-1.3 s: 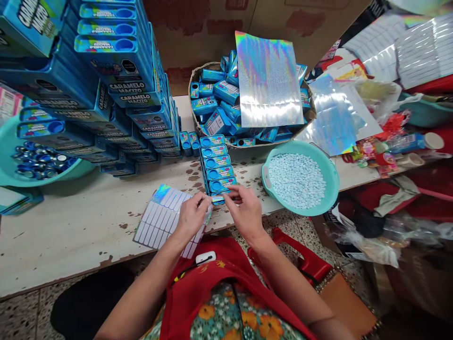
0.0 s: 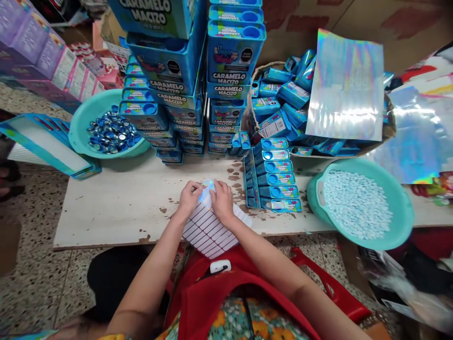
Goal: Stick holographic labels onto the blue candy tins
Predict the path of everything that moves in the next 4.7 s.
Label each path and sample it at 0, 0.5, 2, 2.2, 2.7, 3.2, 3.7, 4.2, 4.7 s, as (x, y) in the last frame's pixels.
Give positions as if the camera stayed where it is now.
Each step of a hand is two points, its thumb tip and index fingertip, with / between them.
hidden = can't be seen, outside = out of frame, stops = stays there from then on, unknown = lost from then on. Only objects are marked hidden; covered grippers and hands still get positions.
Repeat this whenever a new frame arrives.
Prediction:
partly used holographic label sheet: (214, 225) (211, 223) (230, 212) (230, 212) (221, 215) (214, 219) (212, 219) (216, 219) (218, 218)
small holographic label: hidden (211, 188) (279, 189) (279, 188) hidden hidden hidden hidden hidden
left hand: (203, 188)/(201, 189) (204, 188)/(204, 189) (275, 188)/(272, 183) (266, 189)/(264, 185) (212, 186)/(206, 183) (206, 186)/(206, 187) (206, 186)/(206, 186) (208, 184)/(208, 185) (210, 181)/(211, 182)
right hand: (212, 190)/(213, 180) (212, 193)/(215, 184) (295, 188)/(294, 189) (292, 188)/(299, 185) (280, 210)/(288, 202) (214, 186)/(215, 176) (217, 187)/(217, 188) (217, 184)/(219, 175) (221, 185)/(220, 187)

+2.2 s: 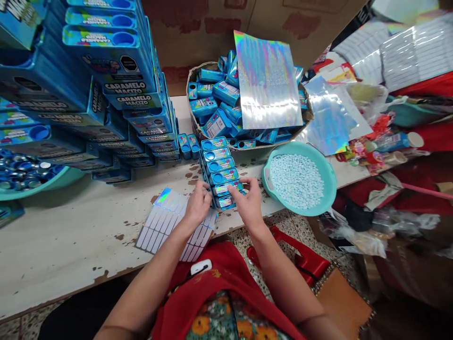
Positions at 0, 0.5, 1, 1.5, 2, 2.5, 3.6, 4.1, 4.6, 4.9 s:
partly used holographic label sheet: (173, 227) (178, 229) (166, 237) (163, 238) (172, 234) (176, 232) (182, 225) (185, 229) (185, 238) (200, 264)
small holographic label: hidden hidden hidden hidden hidden (168, 202) (220, 175) hidden hidden hidden
left hand: (211, 193)/(211, 189) (167, 199)/(161, 197) (157, 202)/(157, 204) (158, 202)/(159, 202) (161, 200)/(161, 200) (164, 194)/(166, 196) (208, 179)/(207, 174) (177, 191)/(168, 188) (150, 252)/(157, 240) (163, 271)/(164, 250)
right hand: (231, 187)/(237, 183) (217, 213)/(220, 205) (165, 201)/(166, 189) (164, 202)/(165, 203) (168, 197)/(170, 187) (173, 198)/(172, 200) (230, 174)/(234, 169) (249, 193)/(250, 190) (223, 224)/(219, 224) (231, 259)/(227, 245)

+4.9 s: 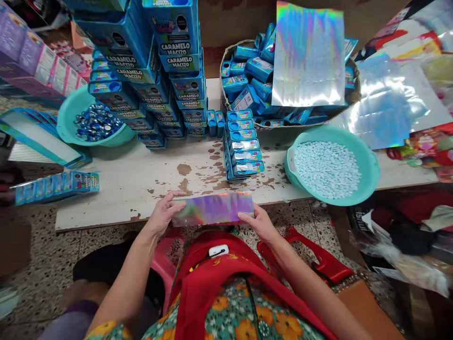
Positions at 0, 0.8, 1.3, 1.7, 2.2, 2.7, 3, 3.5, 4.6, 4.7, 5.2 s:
partly used holographic label sheet: (213, 209) (212, 219) (211, 220) (209, 228) (212, 233) (215, 231) (216, 217) (201, 233) (217, 227) (215, 225) (207, 214)
left hand: (184, 204)/(186, 195) (212, 203)/(215, 205) (208, 203)/(210, 201) (203, 207)/(209, 203) (205, 211)/(209, 207) (211, 212)/(216, 211) (187, 203)/(184, 192) (221, 219)/(221, 213) (211, 213)/(202, 224) (207, 211)/(197, 222) (179, 205)/(170, 216)
right hand: (241, 213)/(240, 205) (237, 206)/(237, 197) (232, 207)/(233, 199) (238, 212)/(236, 200) (242, 214)/(240, 204) (248, 209)/(247, 205) (246, 203)/(245, 199) (236, 212)/(237, 204) (244, 206)/(244, 200) (245, 203)/(246, 198) (240, 194)/(242, 190)

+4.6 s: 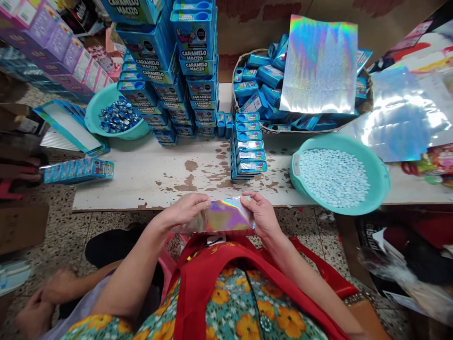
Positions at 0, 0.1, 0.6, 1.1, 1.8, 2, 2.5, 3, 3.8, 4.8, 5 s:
partly used holographic label sheet: (217, 215) (215, 213) (209, 205) (209, 193) (221, 202) (213, 198) (211, 190) (211, 190) (214, 183) stops
small holographic label: hidden hidden hidden hidden hidden hidden hidden hidden (242, 143) (250, 132) hidden
left hand: (211, 203)/(202, 212) (209, 201)/(199, 210) (183, 194)/(175, 203) (227, 186)/(229, 188) (192, 192)/(185, 199) (200, 179)/(198, 177) (234, 181)/(232, 186) (234, 179)/(233, 184) (240, 143)/(241, 147) (229, 145)/(227, 148) (224, 176)/(222, 175)
right hand: (243, 199)/(244, 195) (245, 197)/(246, 193) (240, 189)/(243, 187) (231, 186)/(233, 182) (252, 196)/(251, 201) (242, 191)/(241, 199) (241, 186)/(242, 181) (238, 193)/(237, 191) (249, 139)/(250, 144) (264, 129)/(267, 126) (276, 162)/(278, 162)

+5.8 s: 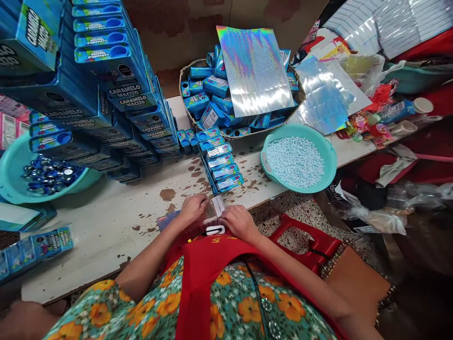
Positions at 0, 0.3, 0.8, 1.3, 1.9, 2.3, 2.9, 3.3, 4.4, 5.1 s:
tray of blue candy tins: (222, 163) (222, 163) (222, 163) (222, 163) (222, 163) (222, 163) (222, 163) (222, 163) (116, 220) (107, 223)
small holographic label: hidden (216, 200) (203, 142) (211, 144) hidden hidden hidden hidden hidden hidden
small holographic label: hidden hidden hidden hidden hidden hidden (210, 176) (201, 133) hidden hidden
left hand: (207, 200)/(208, 205) (216, 198)/(219, 192) (198, 144)/(198, 139) (208, 161)/(200, 148) (207, 199)/(207, 206) (206, 199)/(206, 206) (206, 177)/(209, 180) (193, 137)/(195, 134) (120, 218)/(127, 210) (199, 202)/(199, 201)
right hand: (222, 219)/(220, 217) (229, 199)/(230, 201) (212, 138)/(215, 138) (215, 142)/(222, 131) (222, 212)/(217, 204) (215, 217)/(212, 211) (216, 168)/(218, 172) (210, 129)/(211, 130) (133, 219)/(142, 200) (216, 198)/(213, 194)

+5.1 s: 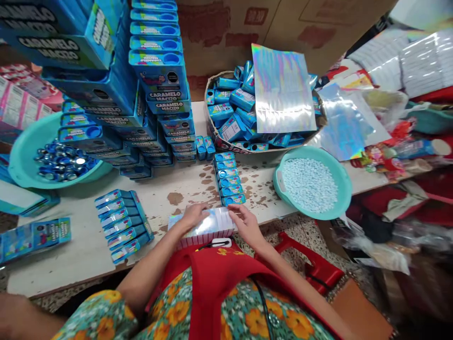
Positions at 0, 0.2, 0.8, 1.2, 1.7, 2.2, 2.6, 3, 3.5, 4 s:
partly used holographic label sheet: (204, 227) (201, 227) (201, 225) (205, 225) (205, 225) (205, 226) (195, 230) (194, 229) (205, 223) (205, 223)
small holographic label: hidden hidden hidden (232, 209) (234, 197) hidden hidden hidden hidden hidden
small holographic label: hidden hidden hidden hidden hidden hidden hidden hidden (227, 198) (231, 189)
left hand: (209, 211)/(209, 210) (209, 209)/(209, 215) (207, 208)/(208, 211) (231, 211)/(232, 213) (221, 199)/(223, 197) (211, 211)/(206, 209) (205, 214)/(203, 219) (204, 210)/(204, 214) (225, 199)/(226, 202) (221, 194)/(221, 191)
right hand: (232, 212)/(228, 207) (221, 216)/(216, 207) (223, 222)/(223, 223) (238, 207)/(239, 209) (243, 196)/(243, 190) (247, 199)/(249, 190) (217, 214)/(213, 208) (214, 225)/(211, 222) (232, 194)/(234, 197) (240, 185)/(242, 184)

